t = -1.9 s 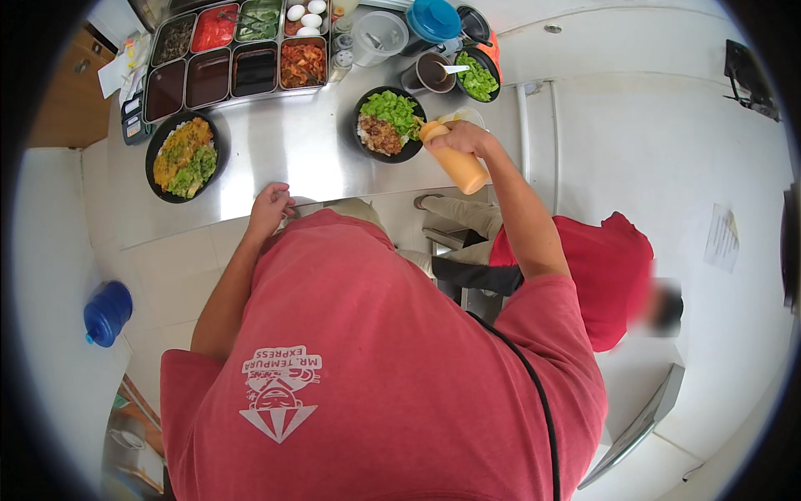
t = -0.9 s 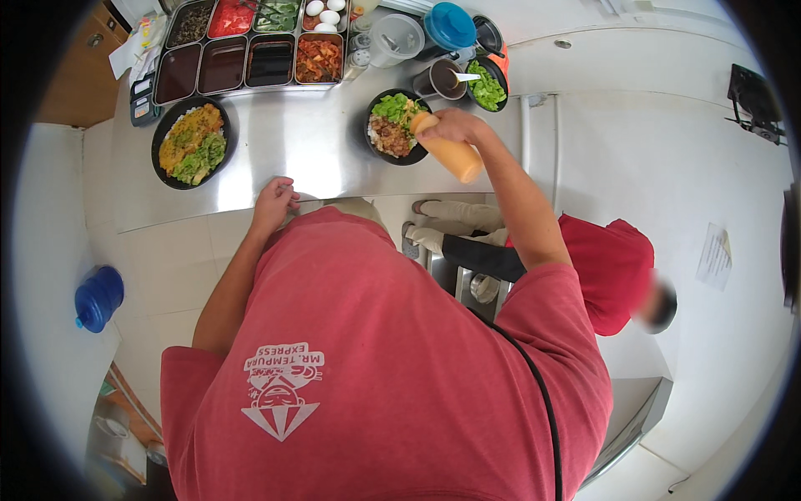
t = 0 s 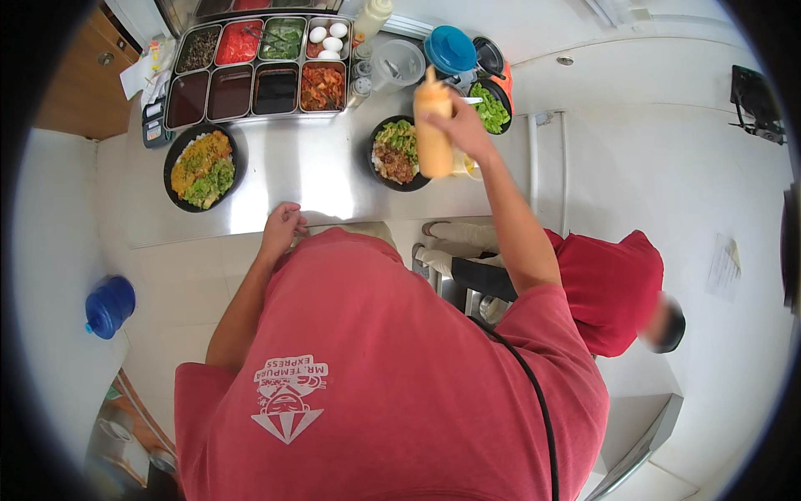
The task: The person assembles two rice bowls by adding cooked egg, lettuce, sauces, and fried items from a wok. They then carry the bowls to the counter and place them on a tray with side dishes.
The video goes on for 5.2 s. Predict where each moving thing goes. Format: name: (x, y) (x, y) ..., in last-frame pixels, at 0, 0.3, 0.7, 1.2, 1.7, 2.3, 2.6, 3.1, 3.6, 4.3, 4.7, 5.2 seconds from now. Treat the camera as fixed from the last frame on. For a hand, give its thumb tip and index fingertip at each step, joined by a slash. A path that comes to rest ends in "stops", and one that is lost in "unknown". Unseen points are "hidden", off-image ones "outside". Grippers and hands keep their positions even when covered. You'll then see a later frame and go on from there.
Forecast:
orange sauce squeeze bottle: (434, 130) (428, 8) (393, 26) stops
small clear seasoning shaker: (360, 91) (360, 91) (360, 91) (360, 85) (418, 124) (431, 167) (428, 161) (430, 159) (447, 174) (397, 93) (368, 95) (380, 94)
left hand: (297, 212)/(299, 208) (297, 220)/(295, 213) (346, 97)/(342, 84) (365, 96)/(344, 88) (419, 138)/(395, 126) (314, 219)/(303, 221) (315, 217)/(305, 215) (314, 216)/(303, 217) (314, 215)/(304, 217) (312, 221)/(305, 220) (338, 102)/(333, 90) (355, 51)/(353, 36)
right hand: (423, 115)/(430, 99) (419, 3)/outside (383, 21)/(406, 16) (424, 123)/(422, 118) (405, 144)/(422, 119) (428, 182)/(435, 156) (424, 177)/(432, 149) (424, 171)/(432, 144) (440, 189)/(447, 162) (376, 101)/(401, 85) (357, 97)/(374, 88) (422, 199)/(414, 197)

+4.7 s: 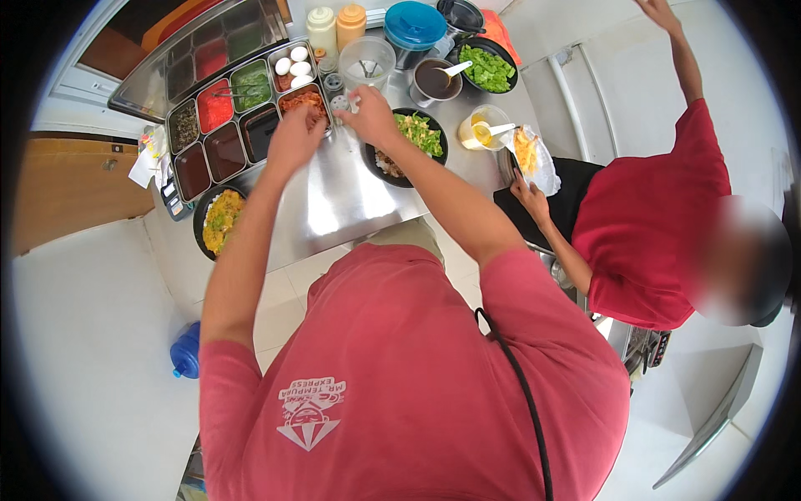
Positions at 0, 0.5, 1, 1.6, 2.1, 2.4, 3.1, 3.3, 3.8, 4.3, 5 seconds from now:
glass bottle of green seasoning: (333, 85) (328, 87) (404, 86) (416, 68) (431, 84) (423, 75) (421, 58) (410, 68) (380, 133) (446, 98) (430, 90)
left hand: (322, 123)/(315, 113) (324, 66)/(316, 53) (376, 129)/(378, 100) (366, 63)/(366, 46) (413, 78)/(428, 69) (406, 86)/(415, 60) (426, 85)/(418, 68) (417, 93)/(412, 80) (374, 120)/(369, 118) (348, 211)/(348, 210) (316, 262)/(316, 262)
right hand: (341, 110)/(355, 94) (439, 189)/(432, 189) (412, 101)/(404, 98) (430, 99)/(428, 93) (482, 97)/(483, 92) (483, 97)/(484, 93) (453, 86)/(450, 85) (446, 92)/(419, 99) (395, 134)/(389, 128) (444, 95)/(467, 83) (423, 90)/(455, 76)

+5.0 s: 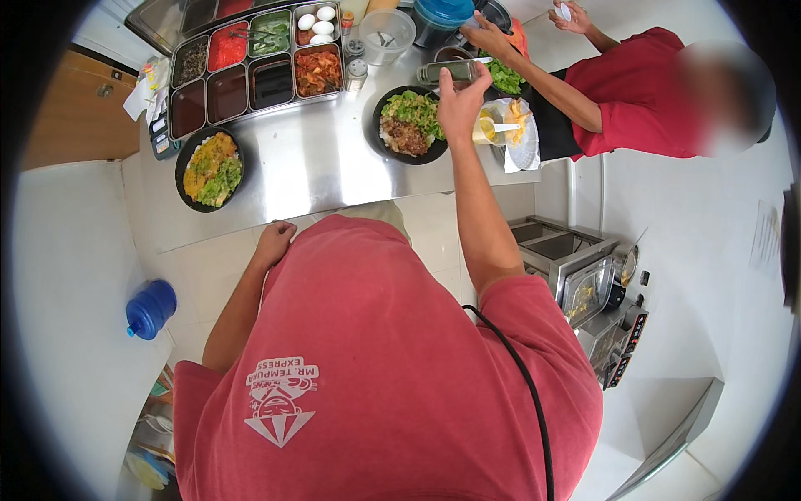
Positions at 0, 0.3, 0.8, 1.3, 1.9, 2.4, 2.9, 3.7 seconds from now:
glass bottle of green seasoning: (449, 73) (455, 73) (477, 98) (458, 78) (452, 82) (467, 86) (463, 86) (351, 11)
left hand: (294, 227)/(293, 229) (280, 238)/(276, 238) (264, 247)/(261, 249) (267, 234)/(267, 236) (269, 243)/(268, 245) (271, 248)/(271, 251) (273, 239)/(273, 240) (281, 266)/(283, 267)
right hand: (443, 70)/(475, 65) (448, 74)/(482, 64) (469, 97)/(499, 87) (449, 79)/(483, 67) (447, 81)/(479, 69) (459, 88)/(489, 77) (476, 80)/(473, 80) (346, 14)/(364, 1)

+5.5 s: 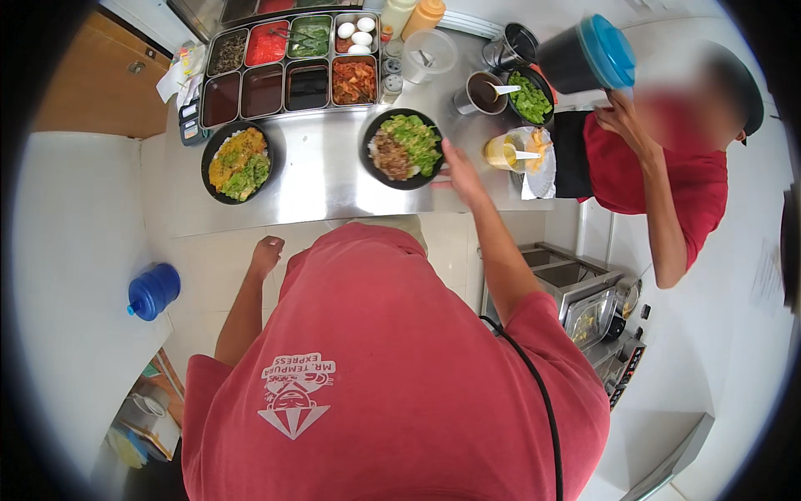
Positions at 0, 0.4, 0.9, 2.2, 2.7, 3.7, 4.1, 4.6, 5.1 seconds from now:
black bowl of rice, meat and lettuce: (404, 149) (337, 151) stops
small metal tongs: (288, 36) (288, 36) (285, 26) outside outside (348, 139) (336, 84) (341, 36) (355, 44)
left hand: (281, 241)/(282, 244) (288, 271)/(288, 275) (305, 318)/(310, 320) (287, 297)/(289, 298) (283, 291)/(285, 292) (278, 274)/(280, 276) (278, 281)/(280, 284) (284, 290)/(286, 291) (281, 284)/(284, 286)
right hand: (450, 139)/(443, 151) (324, 45)/(327, 36) (292, 27)/(299, 18) outside outside (346, 152)/(344, 132) (339, 90)/(348, 73) (333, 48)/(346, 32) (356, 44)/(362, 47)

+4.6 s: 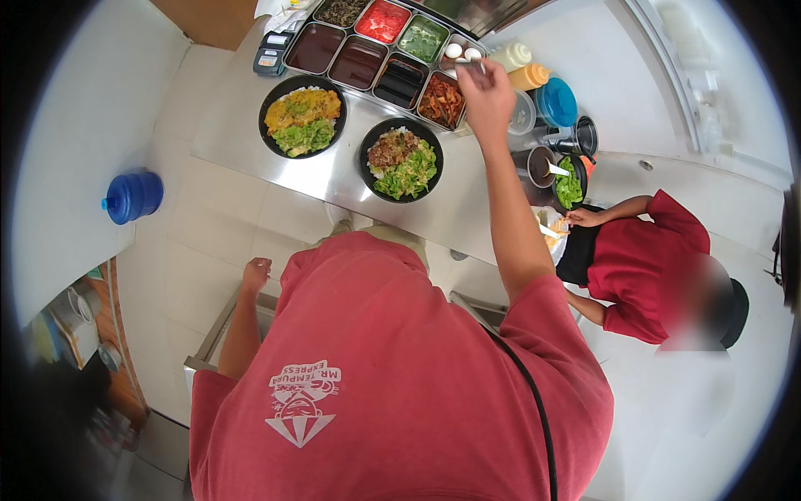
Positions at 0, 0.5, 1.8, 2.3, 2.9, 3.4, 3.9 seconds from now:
left hand: (268, 259)/(269, 261) (270, 253)/(270, 256) (304, 251)/(297, 241) (366, 253)/(352, 247) (372, 258)/(360, 262) (353, 297)/(351, 297) (292, 326)/(295, 325)
right hand: (455, 71)/(471, 63) (465, 75)/(465, 80) (469, 186)/(463, 184) (446, 241)/(444, 238) (479, 227)/(464, 226) (429, 138)/(414, 135) unknown

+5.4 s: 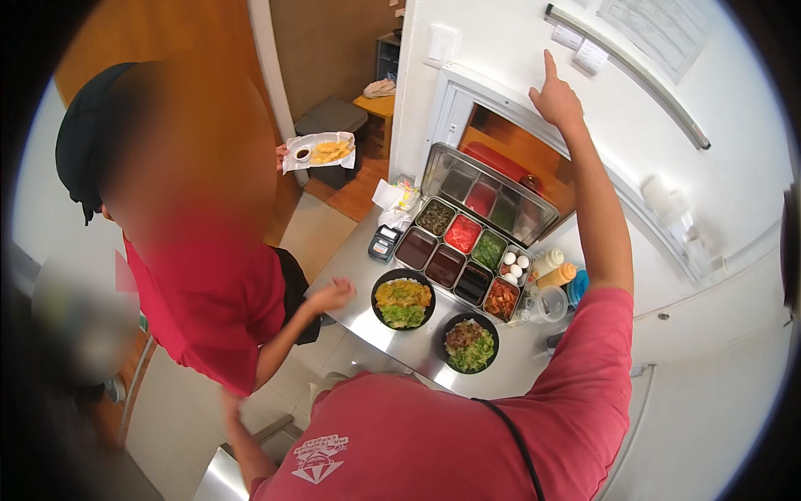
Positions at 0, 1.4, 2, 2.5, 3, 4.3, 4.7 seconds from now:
black bowl of rice, meat and lettuce: (469, 343) (469, 343) (466, 348) (385, 323) (281, 239) (359, 122) (368, 119)
brown wooden door: (175, 44) hidden (156, 144) (171, 138) (207, 126) (242, 75) (242, 75)
right hand: (535, 91)/(551, 52) (443, 351)/(437, 347) (451, 357)/(447, 354) (379, 351)/(373, 350) (301, 263)/(301, 270) (362, 145)/(357, 151) (371, 142)/(366, 147)

